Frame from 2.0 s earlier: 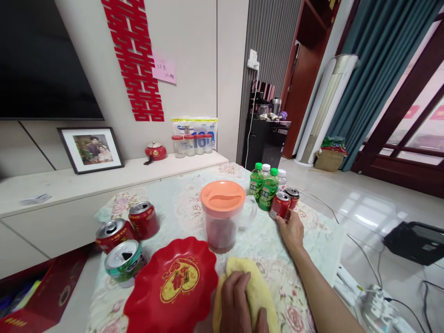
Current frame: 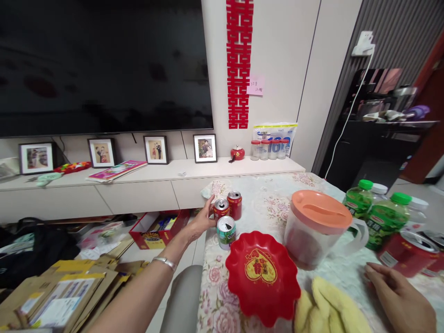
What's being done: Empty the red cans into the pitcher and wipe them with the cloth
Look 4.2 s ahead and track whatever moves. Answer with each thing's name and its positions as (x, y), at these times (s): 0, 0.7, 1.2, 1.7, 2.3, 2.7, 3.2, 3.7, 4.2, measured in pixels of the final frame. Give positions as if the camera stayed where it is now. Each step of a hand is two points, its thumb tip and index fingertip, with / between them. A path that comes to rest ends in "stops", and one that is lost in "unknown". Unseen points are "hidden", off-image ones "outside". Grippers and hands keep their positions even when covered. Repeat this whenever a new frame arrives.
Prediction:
red drink can: (221, 210) (211, 199) (258, 240) (257, 248) (259, 247) (259, 246) (261, 245) stops
clear pitcher with orange lid: (314, 231) (314, 231) (314, 231) (314, 231) (311, 228) (315, 227) (323, 241) (315, 243) (311, 243)
left hand: (222, 223)/(216, 195) (222, 207)/(210, 192) (267, 253)/(253, 229) (263, 260)/(249, 238) (263, 257)/(247, 235) (264, 260)/(248, 236) (264, 260)/(250, 235) stops
right hand: (369, 269)/(369, 269) (363, 268)/(364, 269) (362, 268)/(362, 269) (356, 259)/(354, 252) (353, 224)/(349, 238) (356, 217)/(364, 232) (359, 214)/(368, 232) (337, 217)/(359, 235) (327, 214)/(352, 231)

